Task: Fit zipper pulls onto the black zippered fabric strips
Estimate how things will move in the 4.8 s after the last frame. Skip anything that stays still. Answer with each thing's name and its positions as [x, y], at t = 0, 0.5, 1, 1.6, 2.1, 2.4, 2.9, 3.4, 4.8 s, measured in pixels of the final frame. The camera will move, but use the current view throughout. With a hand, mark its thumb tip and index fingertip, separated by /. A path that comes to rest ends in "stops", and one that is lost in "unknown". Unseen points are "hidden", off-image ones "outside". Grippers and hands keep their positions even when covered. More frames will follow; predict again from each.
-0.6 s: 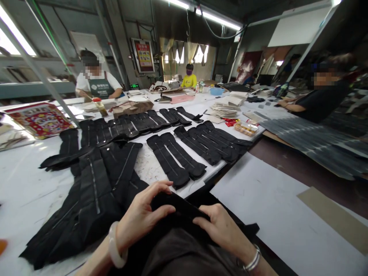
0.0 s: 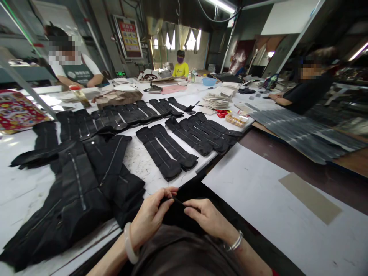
black zippered fabric strip: [179, 212] [175, 211] [171, 213] [165, 211] [165, 211] [167, 210] [166, 211] [163, 209] [159, 235]
left hand: [171, 198]/[173, 203] [169, 203]/[174, 194] [167, 207]/[167, 209] [167, 203]/[160, 207] [167, 204]/[165, 205] [166, 205]/[168, 204] [166, 207]/[167, 209] [162, 204]/[158, 210] [161, 221]/[155, 225]
right hand: [185, 210]/[181, 214] [177, 204]/[178, 219] [176, 206]/[173, 213] [176, 213]/[166, 211] [178, 209]/[168, 203] [176, 199]/[171, 204] [171, 202]/[169, 204] [168, 197]/[166, 189] [160, 217]/[163, 230]

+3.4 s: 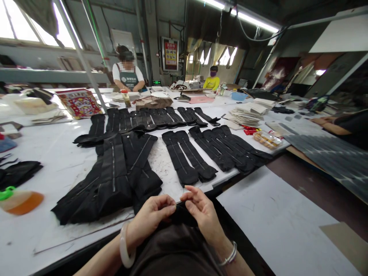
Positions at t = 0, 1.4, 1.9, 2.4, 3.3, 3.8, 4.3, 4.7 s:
black zippered fabric strip: [181, 213] [170, 240] [155, 252] [154, 264] [183, 262] [84, 189] [103, 175] [104, 174]
left hand: [180, 208]/[174, 212] [176, 224]/[169, 227] [140, 232]/[131, 249] [128, 252]/[132, 236] [172, 257]/[170, 260] [98, 185]/[96, 184] [133, 162]/[126, 152] [133, 149]/[131, 142]
right hand: [186, 202]/[184, 193] [174, 220]/[175, 234] [181, 244]/[181, 250] [180, 251]/[181, 257] [194, 243]/[187, 230] [191, 221]/[190, 221] [198, 201]/[197, 202] [196, 175]/[195, 176]

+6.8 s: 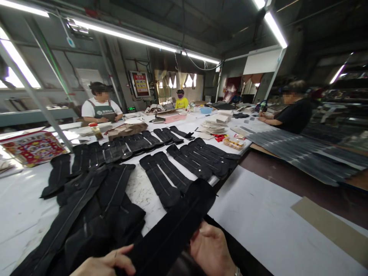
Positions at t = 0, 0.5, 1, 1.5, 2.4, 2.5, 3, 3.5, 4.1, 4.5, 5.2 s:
black zippered fabric strip: [170, 230] [154, 261] [180, 251] [189, 256] [182, 251] [180, 249] [173, 254] [179, 264] [178, 259] [174, 254] [180, 252]
right hand: [197, 226]/[194, 219] [172, 248]/[168, 239] [202, 236]/[198, 222] [192, 233]/[195, 238] [186, 231]/[188, 234] [185, 235]/[185, 238] [177, 236]/[176, 241] [177, 235]/[177, 243] [179, 235]/[177, 233] [185, 235]/[174, 240] [182, 231]/[179, 238]

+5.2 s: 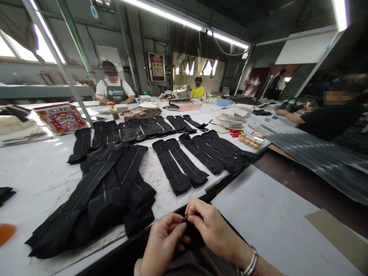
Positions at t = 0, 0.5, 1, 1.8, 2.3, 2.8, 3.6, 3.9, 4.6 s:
black zippered fabric strip: [191, 234] [191, 232] [177, 221] [169, 221] [166, 221] [165, 223] [155, 206] [168, 212] [189, 233]
left hand: [191, 223]/[185, 226] [188, 219]/[184, 223] [176, 212]/[175, 212] [166, 211]/[166, 218] [160, 210]/[159, 219] [159, 214]/[159, 221] [131, 199]/[129, 205] [154, 203]/[150, 174] [180, 210]/[179, 214]
right hand: [193, 216]/[191, 222] [187, 217]/[184, 218] [184, 209]/[186, 215] [176, 212]/[178, 206] [176, 211]/[177, 212] [175, 207]/[174, 216] [167, 225]/[169, 226] [188, 226]/[191, 236] [202, 246]/[203, 252]

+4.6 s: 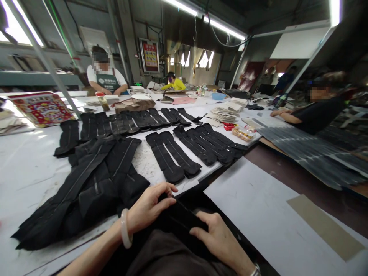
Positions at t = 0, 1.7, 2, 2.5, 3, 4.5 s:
black zippered fabric strip: [181, 219] [208, 223] [202, 214] [193, 210] [189, 207] [182, 203]
right hand: [194, 230]/[195, 235] [211, 218]/[217, 236] [214, 211]/[210, 222] [206, 211]/[200, 216] [198, 215]/[198, 200] [193, 206]/[184, 198]

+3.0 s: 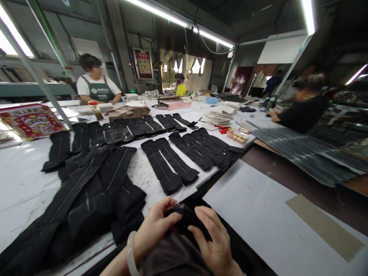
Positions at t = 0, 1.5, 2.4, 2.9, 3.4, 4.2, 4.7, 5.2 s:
black zippered fabric strip: [187, 219] [179, 215] [181, 222] [184, 233] [168, 229] [148, 257] [195, 240] [172, 251]
left hand: [184, 214]/[178, 211] [181, 210]/[179, 210] [179, 214]/[174, 220] [175, 219]/[167, 223] [168, 215]/[163, 222] [108, 237]/[104, 253] outside/[172, 261] [162, 267]/[167, 262]
right hand: [196, 227]/[195, 211] [190, 218]/[181, 210] [185, 209]/[181, 214] [174, 212]/[175, 205] [172, 215]/[170, 225] [188, 247]/[190, 251] [155, 272]/[163, 272] [182, 222]/[180, 222]

